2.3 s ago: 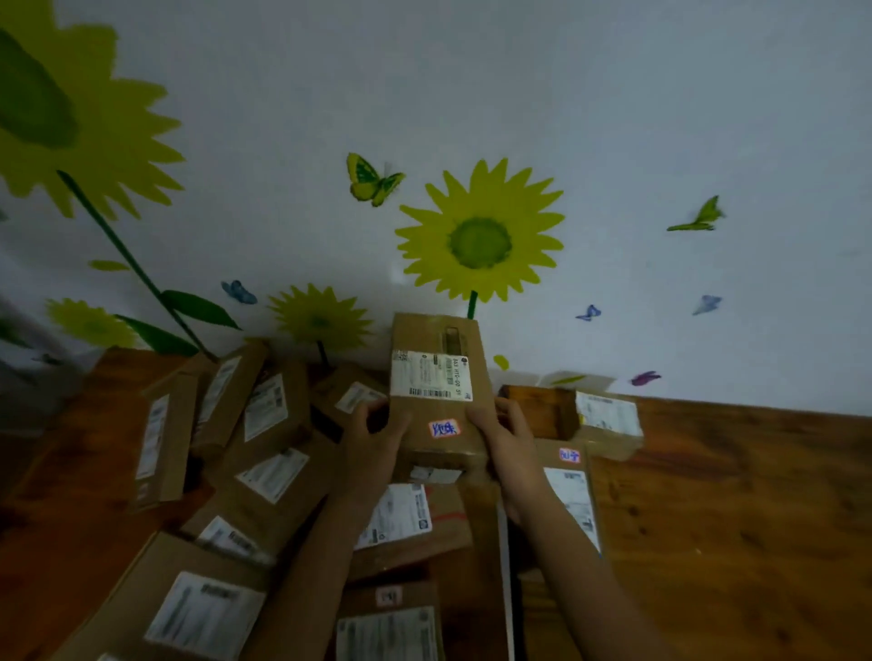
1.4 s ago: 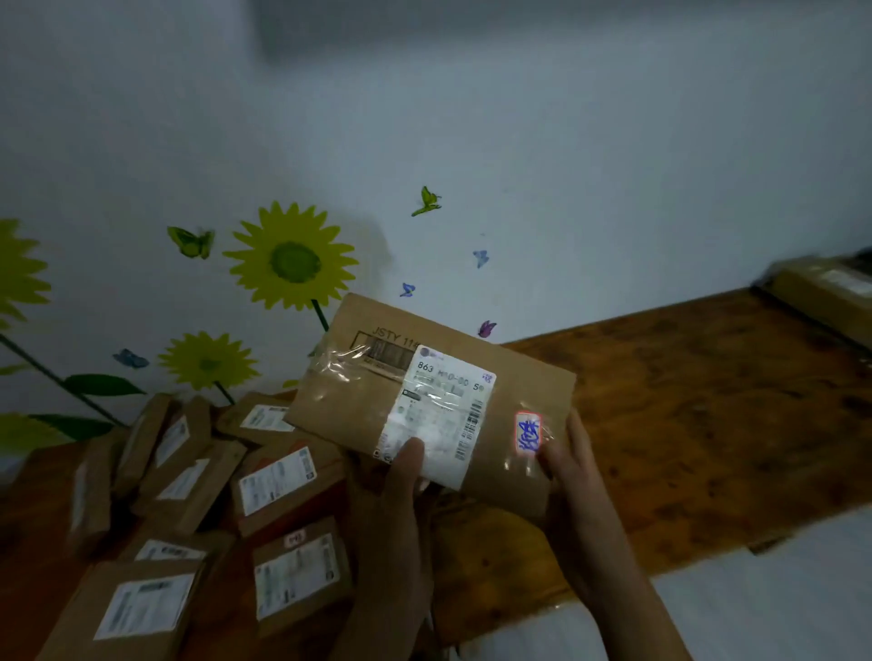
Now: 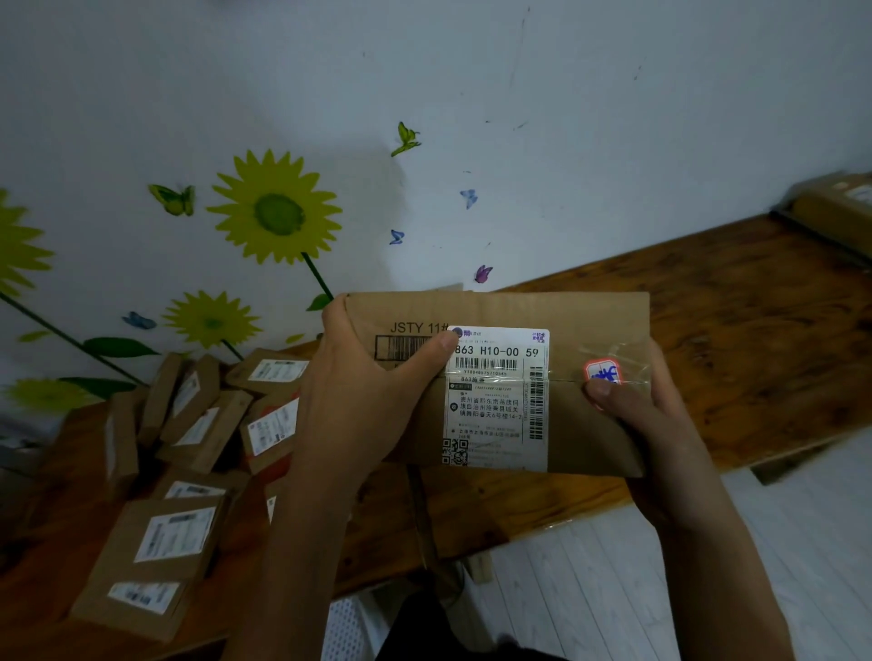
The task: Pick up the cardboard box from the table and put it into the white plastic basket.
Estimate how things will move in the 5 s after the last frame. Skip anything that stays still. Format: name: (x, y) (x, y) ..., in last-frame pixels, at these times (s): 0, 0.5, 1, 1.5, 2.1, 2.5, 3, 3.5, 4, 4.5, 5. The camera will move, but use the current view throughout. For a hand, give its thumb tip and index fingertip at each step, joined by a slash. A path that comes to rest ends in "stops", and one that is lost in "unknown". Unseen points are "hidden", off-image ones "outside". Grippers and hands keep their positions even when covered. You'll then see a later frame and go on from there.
flat cardboard box marked JSTY with red-edged sticker: (493, 382) (491, 385) (485, 389) (480, 394) (483, 397) (491, 400) (495, 404) (505, 401) (509, 400) (492, 371) (496, 379)
left hand: (449, 328)/(376, 301) (446, 344)/(377, 305) (439, 356)/(367, 307) (437, 370)/(363, 311) (443, 380)/(361, 313) (450, 391)/(377, 319) (452, 411)/(396, 336) (472, 434)/(379, 307) (477, 443)/(384, 306) (465, 417)/(349, 309) (465, 402)/(397, 331)
right hand: (593, 389)/(598, 317) (591, 393)/(595, 321) (580, 395)/(580, 326) (575, 397)/(576, 329) (578, 404)/(579, 335) (588, 405)/(588, 337) (590, 407)/(589, 341) (601, 406)/(595, 343) (604, 410)/(596, 348) (590, 405)/(609, 330) (592, 394)/(604, 335)

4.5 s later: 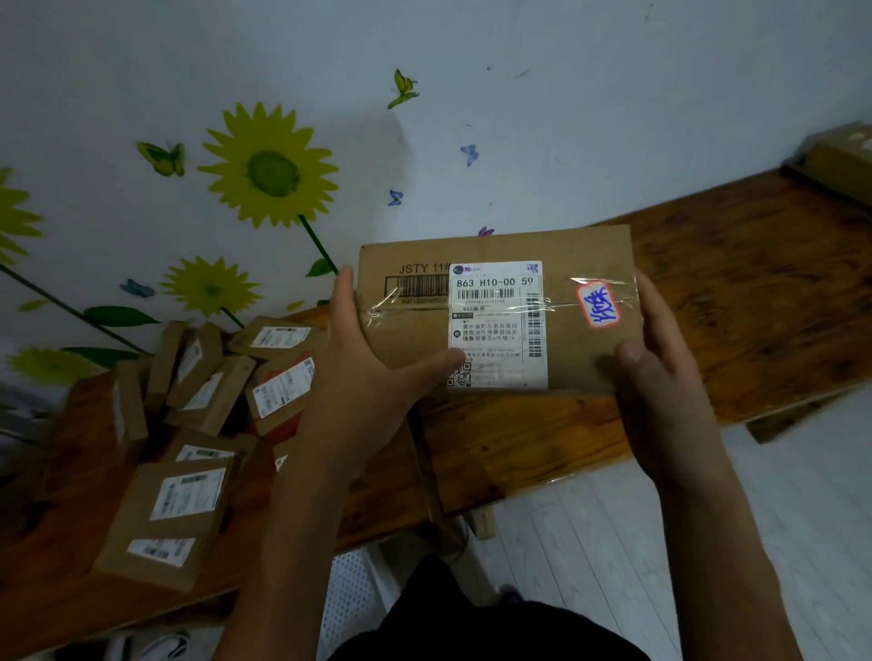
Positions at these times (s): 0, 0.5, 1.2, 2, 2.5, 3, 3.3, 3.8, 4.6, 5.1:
flat cardboard box marked JSTY with red-edged sticker: (499, 313) (503, 322) (494, 315) (478, 320) (498, 285) (470, 275) (448, 279) (449, 280) outside outside
left hand: (472, 358)/(351, 255) (472, 343)/(400, 279) (450, 326)/(372, 265) (434, 324)/(357, 277) (450, 309)/(349, 290) (442, 308)/(431, 268) (409, 298)/(409, 261) (416, 331)/(408, 285) outside outside
right hand: (599, 341)/(618, 273) (602, 331)/(612, 277) (584, 341)/(615, 280) (572, 330)/(594, 276) (565, 343)/(603, 307) (540, 336)/(579, 306) (498, 341)/(511, 320) (482, 345)/(508, 326) outside outside

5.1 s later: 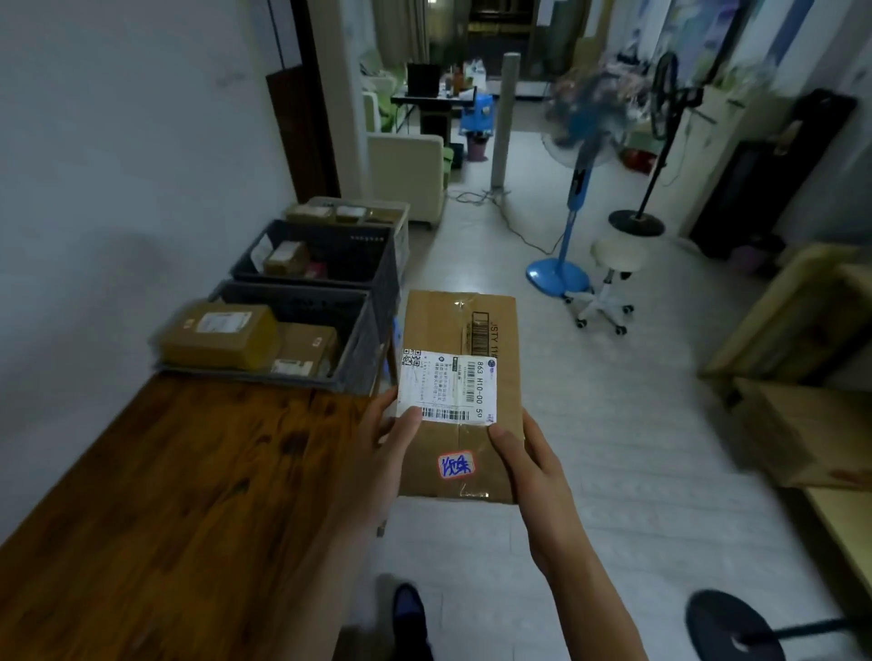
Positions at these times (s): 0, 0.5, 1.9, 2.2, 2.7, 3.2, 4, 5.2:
flat cardboard box marked JSTY with red-edged sticker: (461, 397) (462, 225) (368, 173) (367, 193) (366, 182) (344, 176) (333, 189) (333, 187)
left hand: (427, 406)/(418, 390) (437, 225)/(431, 222) (364, 176)/(361, 179) (366, 193)/(364, 197) (367, 181)/(363, 185) (348, 178)/(336, 178) (341, 192)/(323, 197) (337, 205)/(317, 203)
right hand: (496, 428)/(494, 399) (484, 240)/(487, 232) (378, 171)/(375, 175) (376, 189)/(372, 196) (372, 181)/(369, 182) (350, 175)/(347, 179) (340, 188)/(330, 184) (344, 196)/(326, 186)

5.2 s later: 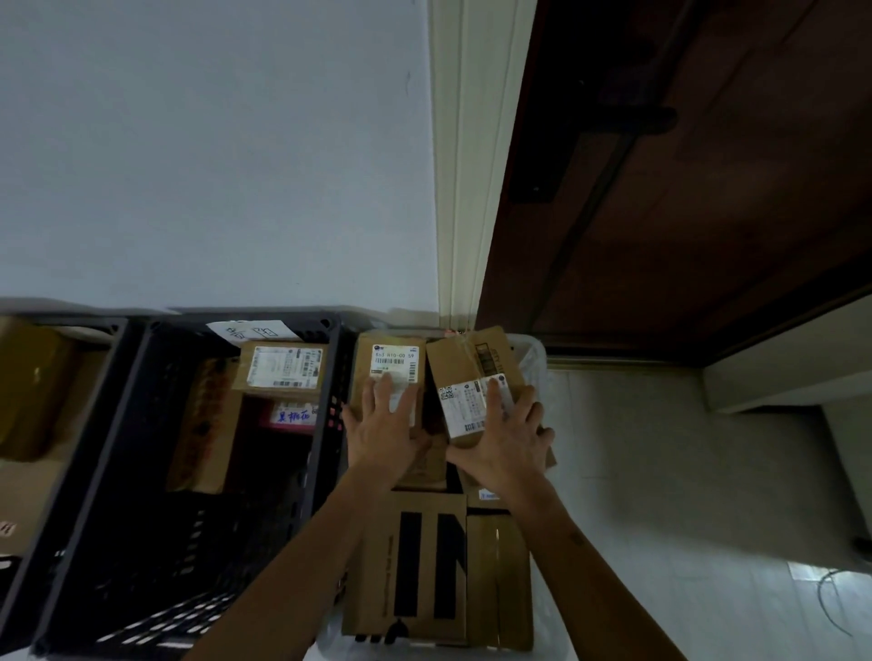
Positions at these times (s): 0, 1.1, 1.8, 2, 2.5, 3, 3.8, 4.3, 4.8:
flat cardboard box marked JSTY with red-edged sticker: (485, 401) (486, 405) (470, 396) (449, 370) (449, 374) (443, 369) (441, 377) (441, 377) (446, 370)
small taped cardboard box with white label: (388, 384) (392, 387) (349, 385) (341, 396) (334, 417) (352, 426) (388, 472) (390, 466) (388, 460)
left hand: (424, 431)/(412, 377) (434, 430)/(402, 382) (372, 446)/(337, 388) (356, 462)/(325, 401) (343, 480)/(314, 428) (363, 490)/(334, 439) (417, 544)/(389, 496) (434, 516)/(389, 464) (440, 504)/(376, 437)
right hand: (444, 448)/(497, 377) (429, 433)/(503, 386) (446, 461)/(472, 371) (448, 433)/(439, 344) (474, 426)/(439, 352) (451, 415)/(432, 346) (405, 471)/(423, 433) (441, 437)/(438, 445) (465, 377)/(485, 377)

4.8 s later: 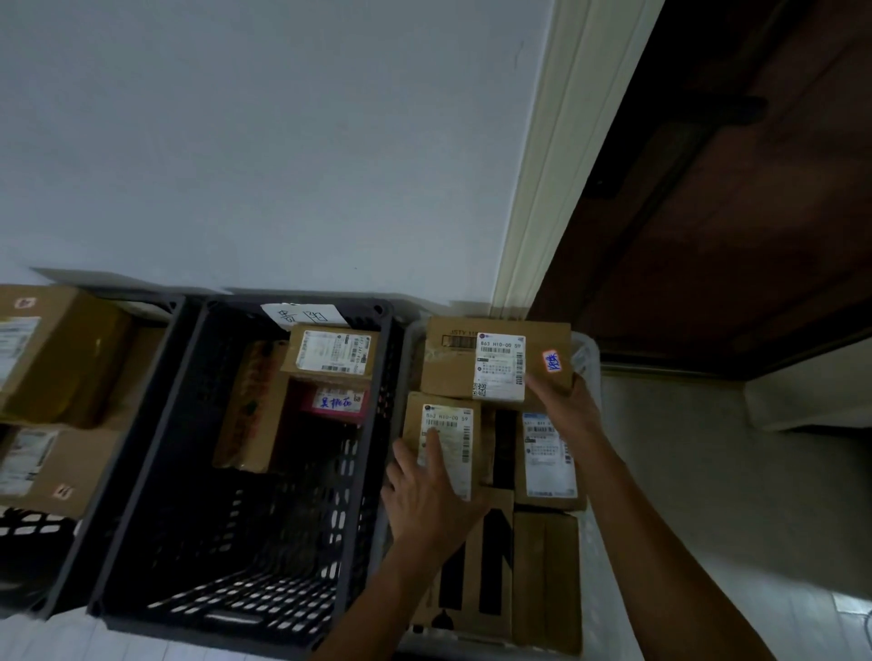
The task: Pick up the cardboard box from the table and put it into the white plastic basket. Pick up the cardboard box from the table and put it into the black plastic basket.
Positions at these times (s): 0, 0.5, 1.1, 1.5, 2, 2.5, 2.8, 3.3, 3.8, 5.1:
flat cardboard box marked JSTY with red-edged sticker: (497, 363) (492, 360) (499, 376) (557, 419) (549, 399) (538, 393) (535, 392) (536, 395) (533, 393) outside
small taped cardboard box with white label: (441, 447) (432, 452) (427, 472) (431, 449) (447, 393) (454, 376) stops
left hand: (493, 495)/(429, 424) (476, 504)/(419, 437) (472, 528)/(418, 465) (480, 503)/(424, 446) (491, 439)/(440, 387) (480, 406)/(450, 366) (449, 388)/(441, 360) (497, 416)/(484, 370) (496, 420)/(489, 375) (340, 579)/(350, 432)
right hand: (521, 369)/(538, 371) (485, 395)/(490, 313) (486, 421)/(512, 334) (509, 425)/(586, 397) (502, 387)/(578, 374) (508, 385)/(566, 366) (508, 392)/(562, 366) (503, 413)/(529, 374) (509, 416)/(524, 382) (589, 589)/(636, 465)

